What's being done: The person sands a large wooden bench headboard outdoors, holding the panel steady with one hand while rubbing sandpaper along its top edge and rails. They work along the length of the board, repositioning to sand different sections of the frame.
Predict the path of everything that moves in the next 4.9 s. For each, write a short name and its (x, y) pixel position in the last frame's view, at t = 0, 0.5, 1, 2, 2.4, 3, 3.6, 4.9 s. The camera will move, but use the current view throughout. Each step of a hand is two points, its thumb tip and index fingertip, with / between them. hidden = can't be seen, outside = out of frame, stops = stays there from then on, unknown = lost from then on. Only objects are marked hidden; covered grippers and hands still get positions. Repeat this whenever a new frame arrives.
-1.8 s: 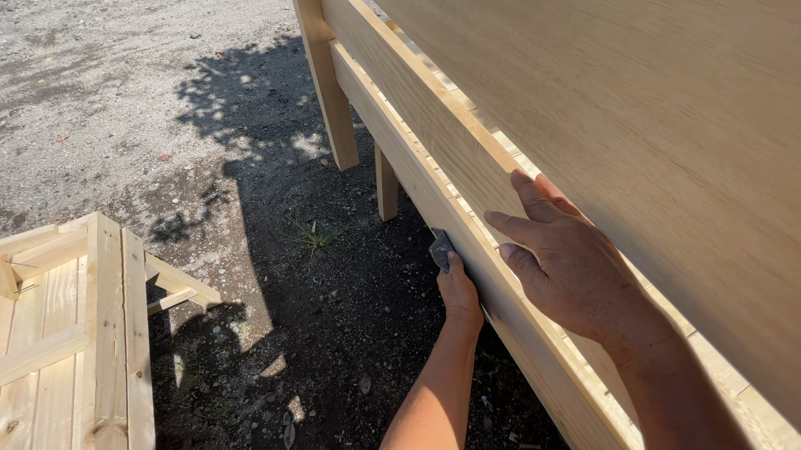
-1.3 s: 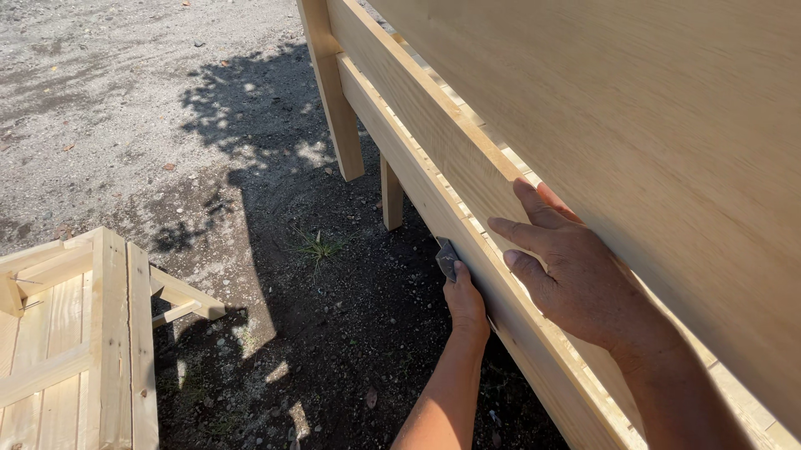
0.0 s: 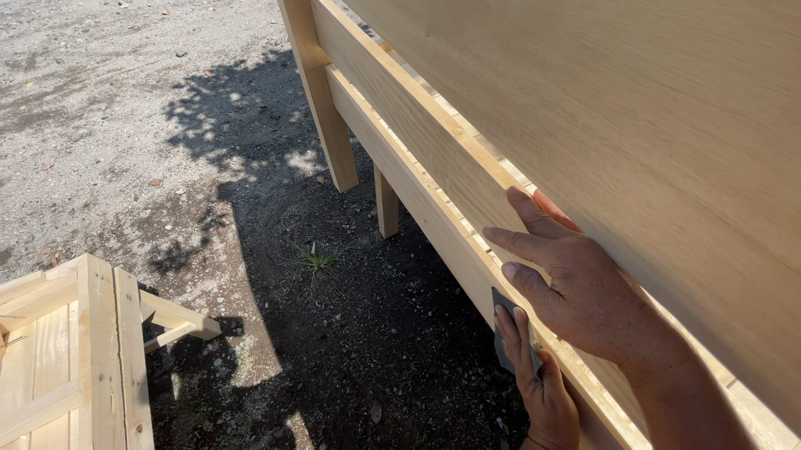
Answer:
folded gray sandpaper: (511, 325) (461, 261) (451, 251) (485, 289) (543, 348) (531, 348) (528, 368) (573, 436)
left hand: (530, 329)/(511, 293) (475, 269)/(459, 246) (464, 259)/(450, 242) (511, 306)/(485, 283) (581, 367)/(544, 324) (557, 372)/(522, 333) (552, 387)/(534, 365) (583, 432)/(585, 414)
right hand: (503, 269)/(484, 237) (507, 269)/(487, 234) (508, 264)/(488, 233) (601, 374)/(575, 326) (637, 418)/(601, 354) (645, 411)/(608, 358) (639, 400)/(604, 344) (627, 402)/(597, 348)

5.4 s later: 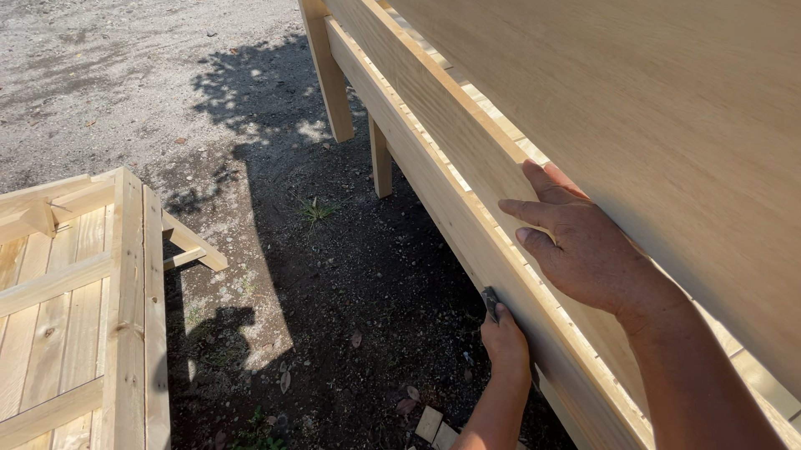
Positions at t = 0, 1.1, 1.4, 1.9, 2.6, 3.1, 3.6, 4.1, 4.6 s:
folded gray sandpaper: (489, 301) (473, 277) (520, 313) (513, 302) (469, 248) (473, 267) (476, 280) (476, 286) (457, 260)
left hand: (500, 303)/(504, 299) (484, 275)/(480, 265) (528, 315)/(508, 287) (518, 304)/(498, 278) (483, 250)/(495, 250) (486, 266)/(497, 265) (488, 282)/(496, 275) (488, 285)/(494, 277) (466, 260)/(480, 259)

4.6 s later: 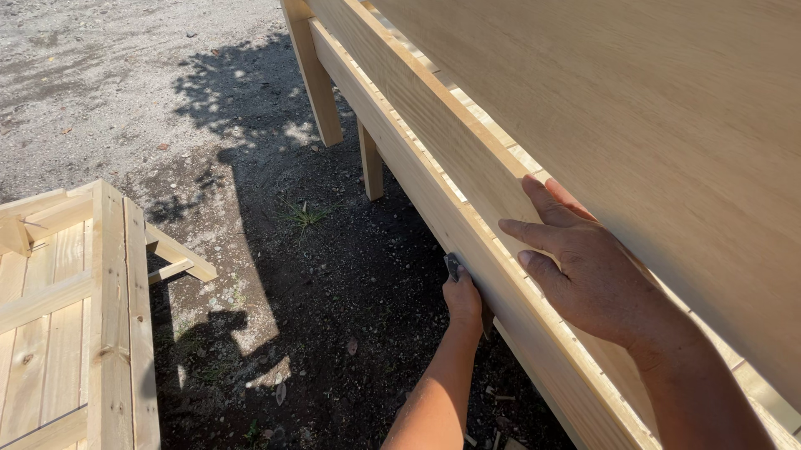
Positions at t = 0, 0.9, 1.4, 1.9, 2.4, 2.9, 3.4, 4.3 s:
folded gray sandpaper: (453, 266) (436, 248) (430, 247) (427, 234) (431, 237) (427, 228) (417, 219) (401, 196)
left hand: (462, 266)/(476, 265) (445, 251)/(452, 245) (441, 251)/(446, 247) (437, 238)/(447, 235) (439, 237)/(446, 235) (434, 228)/(442, 225) (425, 219)/(435, 218) (411, 195)/(419, 197)
right hand: (518, 260)/(497, 224) (512, 272)/(493, 242) (512, 275)/(496, 247) (514, 282)/(495, 250) (515, 271)/(499, 245) (491, 237)/(477, 211) (471, 208)/(457, 179) (465, 194)/(457, 167)

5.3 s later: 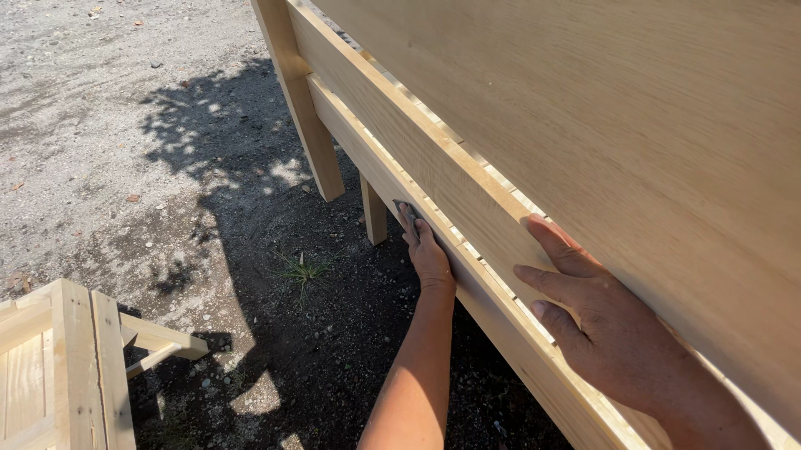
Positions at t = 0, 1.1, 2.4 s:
folded gray sandpaper: (408, 217) (476, 277) outside
left hand: (420, 219)/(405, 203) (509, 288)/(491, 262) outside
right hand: (532, 309)/(514, 274) (607, 378)/(575, 329) outside

